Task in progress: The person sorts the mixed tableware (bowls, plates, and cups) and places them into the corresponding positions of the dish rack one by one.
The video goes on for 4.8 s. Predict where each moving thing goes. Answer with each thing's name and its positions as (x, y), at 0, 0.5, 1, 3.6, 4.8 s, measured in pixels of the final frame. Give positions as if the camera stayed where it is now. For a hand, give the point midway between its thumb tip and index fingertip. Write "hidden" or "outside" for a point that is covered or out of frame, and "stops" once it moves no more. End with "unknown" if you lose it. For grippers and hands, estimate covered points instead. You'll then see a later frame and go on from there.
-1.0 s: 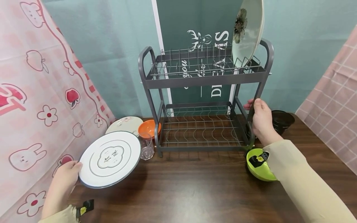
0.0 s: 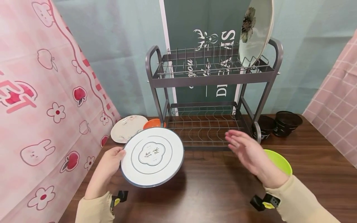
white plate with blue rim: (152, 155) (180, 155) (194, 154) (290, 74) hidden
left hand: (127, 152) (157, 146) (171, 144) (164, 105) (164, 105)
right hand: (235, 133) (213, 153) (221, 161) (316, 105) unknown

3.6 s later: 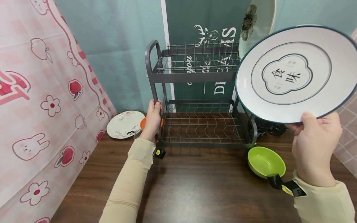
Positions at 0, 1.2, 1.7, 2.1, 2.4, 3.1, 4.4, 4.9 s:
white plate with blue rim: (290, 74) hidden hidden (287, 24) (277, 21) (260, 21) (242, 28) (240, 29)

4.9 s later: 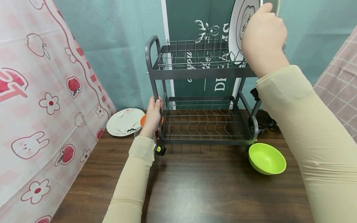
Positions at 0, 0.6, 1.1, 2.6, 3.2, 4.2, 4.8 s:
right hand: (270, 16) (269, 14) (266, 18) (262, 35) (271, 34) (284, 71) (270, 88)

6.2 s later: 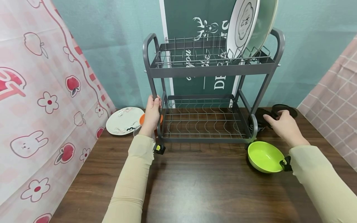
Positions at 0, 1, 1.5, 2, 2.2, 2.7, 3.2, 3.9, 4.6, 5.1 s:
dark translucent lettered cup: (261, 120) (259, 119) (257, 118) (258, 118) (257, 118) (257, 118) (262, 115) (271, 110) (288, 110) (296, 115)
right hand: (280, 113) (271, 115) (263, 121) (265, 117) (264, 116) (258, 122) unknown

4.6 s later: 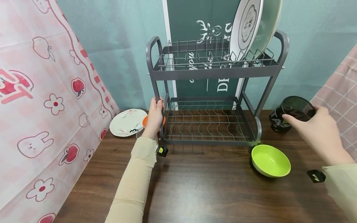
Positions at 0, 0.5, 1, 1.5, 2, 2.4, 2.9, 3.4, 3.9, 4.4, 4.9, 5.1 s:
dark translucent lettered cup: (292, 113) (299, 118) (286, 119) (264, 119) (235, 123) (226, 130) (221, 136) (216, 137) (217, 142) (220, 144) (222, 135) (227, 128)
left hand: (165, 99) (165, 100) (163, 105) (188, 115) (206, 125) (215, 131) (218, 134) (213, 132) (218, 135) (223, 139) (209, 125) (192, 116)
right hand: (309, 112) (316, 119) (306, 119) (287, 119) (259, 122) (247, 129) (242, 132) (240, 138) (233, 139) (226, 145) (230, 136) (235, 129)

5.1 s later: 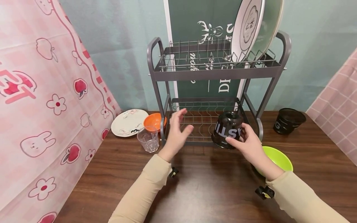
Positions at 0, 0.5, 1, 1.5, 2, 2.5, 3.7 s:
dark translucent lettered cup: (228, 129) (231, 120) (232, 115) (232, 109) stops
left hand: (192, 117) (157, 101) (164, 95) (165, 98) stops
right hand: (236, 131) (240, 120) (241, 115) (241, 109) stops

